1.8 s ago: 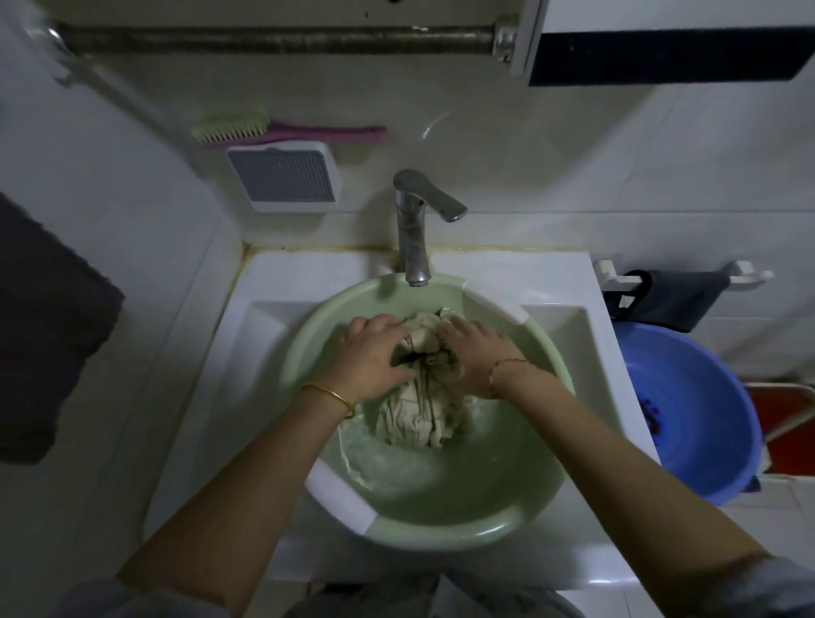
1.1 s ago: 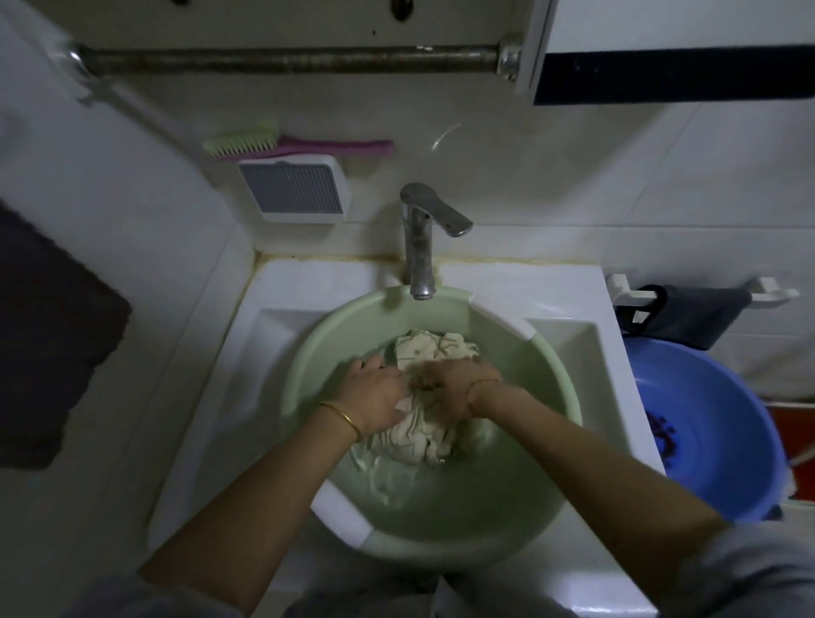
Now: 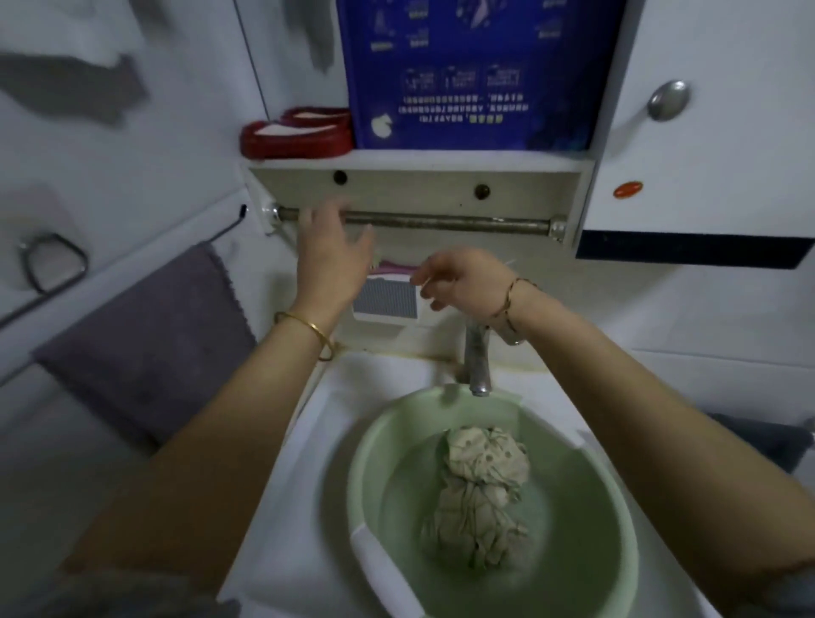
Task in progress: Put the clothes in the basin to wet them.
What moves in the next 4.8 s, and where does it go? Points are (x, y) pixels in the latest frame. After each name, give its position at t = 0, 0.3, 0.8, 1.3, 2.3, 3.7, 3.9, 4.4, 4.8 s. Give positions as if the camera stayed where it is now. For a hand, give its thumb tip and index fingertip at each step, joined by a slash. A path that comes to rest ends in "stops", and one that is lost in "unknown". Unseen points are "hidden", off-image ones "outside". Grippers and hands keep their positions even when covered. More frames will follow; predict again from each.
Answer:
cream garment with green pattern: (480, 497) (480, 497) (480, 497) (480, 497) (480, 497) (474, 492) (479, 487) (466, 476) (474, 511)
red soap dish: (295, 143) (289, 139) (312, 143) (357, 167) (618, 415) (600, 396) stops
white soap bar: (293, 129) (271, 125) (295, 127) (357, 147) (618, 404) (599, 391) stops
left hand: (362, 224)/(346, 198) (331, 161)/(323, 125) (316, 159)/(304, 120) (340, 190)/(338, 156) (505, 431)/(515, 414) (450, 496)/(456, 447) (476, 496)/(471, 458) (453, 430)/(455, 454) (482, 462)/(481, 490)
right hand: (427, 280)/(410, 277) (412, 244)/(398, 235) (392, 225)/(380, 211) (374, 138)/(353, 176) (654, 421)/(650, 426) (490, 481)/(502, 469) (474, 510)/(482, 465) (469, 456)/(479, 463) (489, 459)/(498, 475)

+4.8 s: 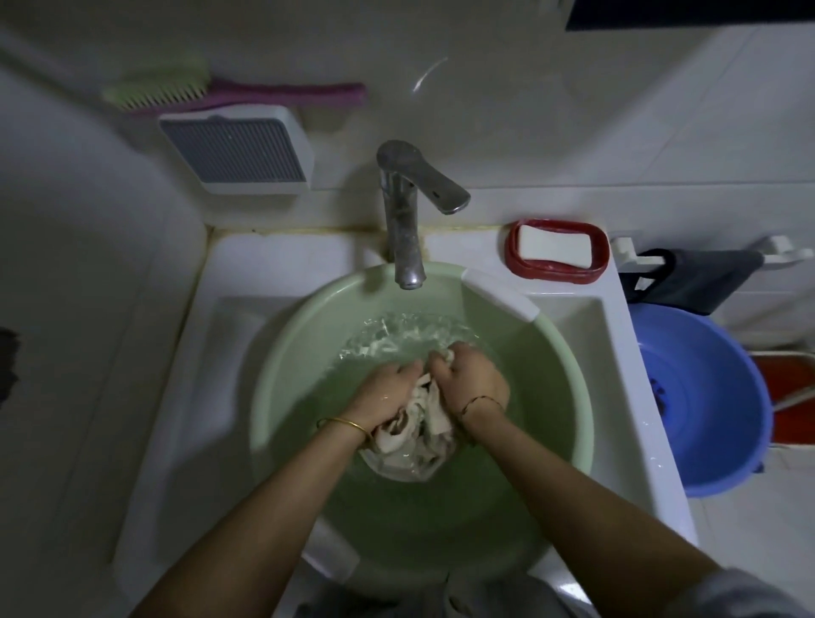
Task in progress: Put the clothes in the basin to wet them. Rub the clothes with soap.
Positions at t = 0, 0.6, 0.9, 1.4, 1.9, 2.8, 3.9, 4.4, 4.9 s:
cream garment with green pattern: (415, 427) (408, 437) (393, 416) (408, 408) (415, 423) (432, 451) (440, 425) (458, 401) (463, 400)
white soap bar: (555, 246) (555, 246) (555, 246) (555, 246) (555, 246) (555, 246) (555, 246) (535, 241) (533, 237)
left hand: (421, 356)/(423, 382) (417, 391)/(412, 383) (383, 340)/(397, 347) (390, 317)/(411, 318) (395, 344)/(379, 311) (359, 243)/(360, 213) (424, 351)/(430, 348) (446, 340)/(450, 336) (443, 336)/(450, 328)
right hand: (430, 351)/(441, 363) (443, 436)/(450, 414) (427, 423)/(420, 377) (460, 337)/(444, 334) (482, 322)/(474, 320) (517, 215)/(524, 209) (474, 348)/(473, 323) (550, 255)/(544, 233) (546, 247)/(543, 223)

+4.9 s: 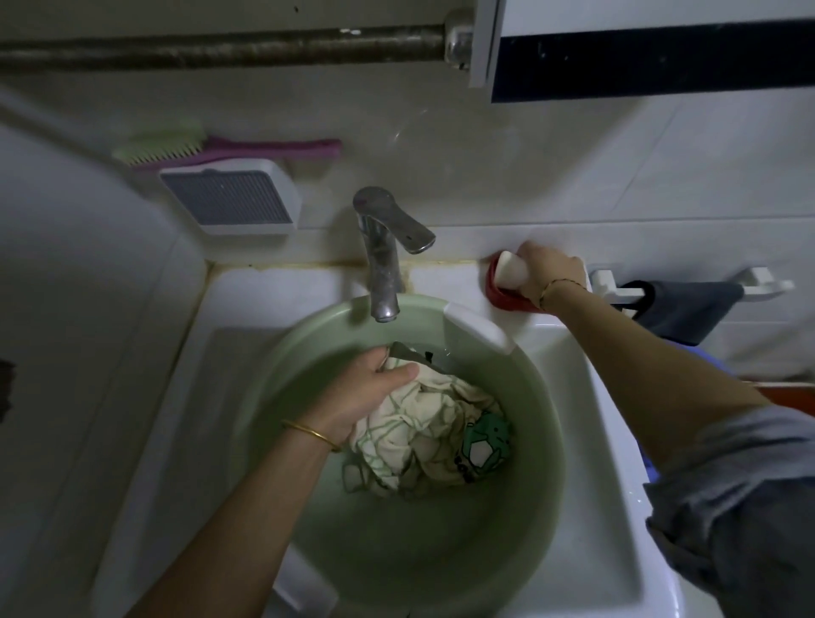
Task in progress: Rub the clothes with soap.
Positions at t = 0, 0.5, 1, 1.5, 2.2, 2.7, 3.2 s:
cream garment with green pattern: (424, 429) (398, 432) (380, 439) (352, 425) (353, 411) (372, 397) (399, 410)
white soap bar: (512, 270) (482, 301) (438, 353) hidden hidden (371, 450) (383, 443)
left hand: (416, 367)/(423, 359) (358, 364)/(379, 363) (341, 388)/(376, 399) (301, 342)/(349, 355) (342, 357)/(386, 351) (392, 402)/(395, 372) (385, 373)/(369, 349)
right hand: (524, 280)/(522, 257) (476, 323)/(487, 297) (457, 373)/(446, 346) (446, 396)/(446, 395) (364, 382)/(360, 339) (405, 430)/(394, 385) (393, 399)/(388, 367)

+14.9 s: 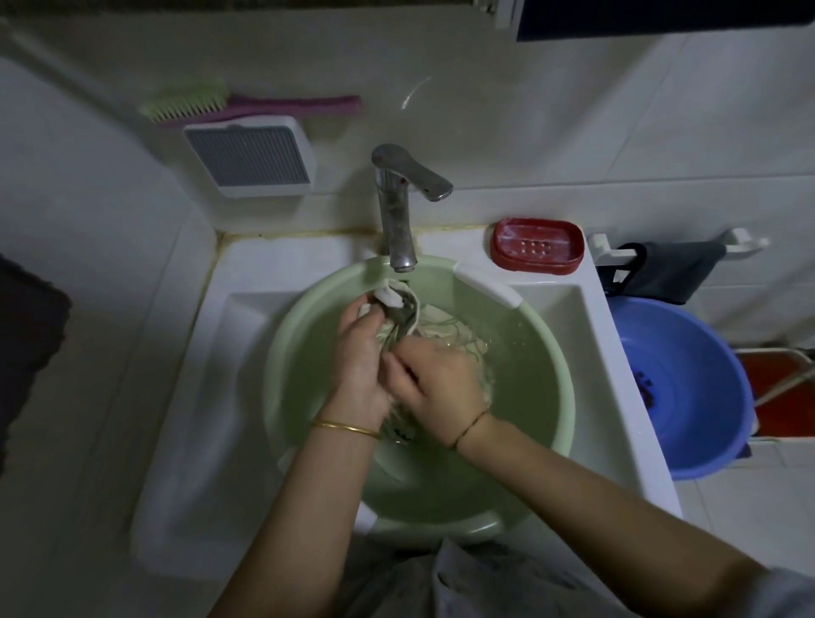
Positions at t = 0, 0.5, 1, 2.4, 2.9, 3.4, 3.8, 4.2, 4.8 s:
cream garment with green pattern: hidden (397, 359) (361, 361) (398, 337) (394, 325) (394, 372) (407, 393) (416, 368) (406, 312)
white soap bar: hidden hidden (323, 321) (406, 365) (377, 345) (385, 369) (391, 367) (404, 365) (387, 364)

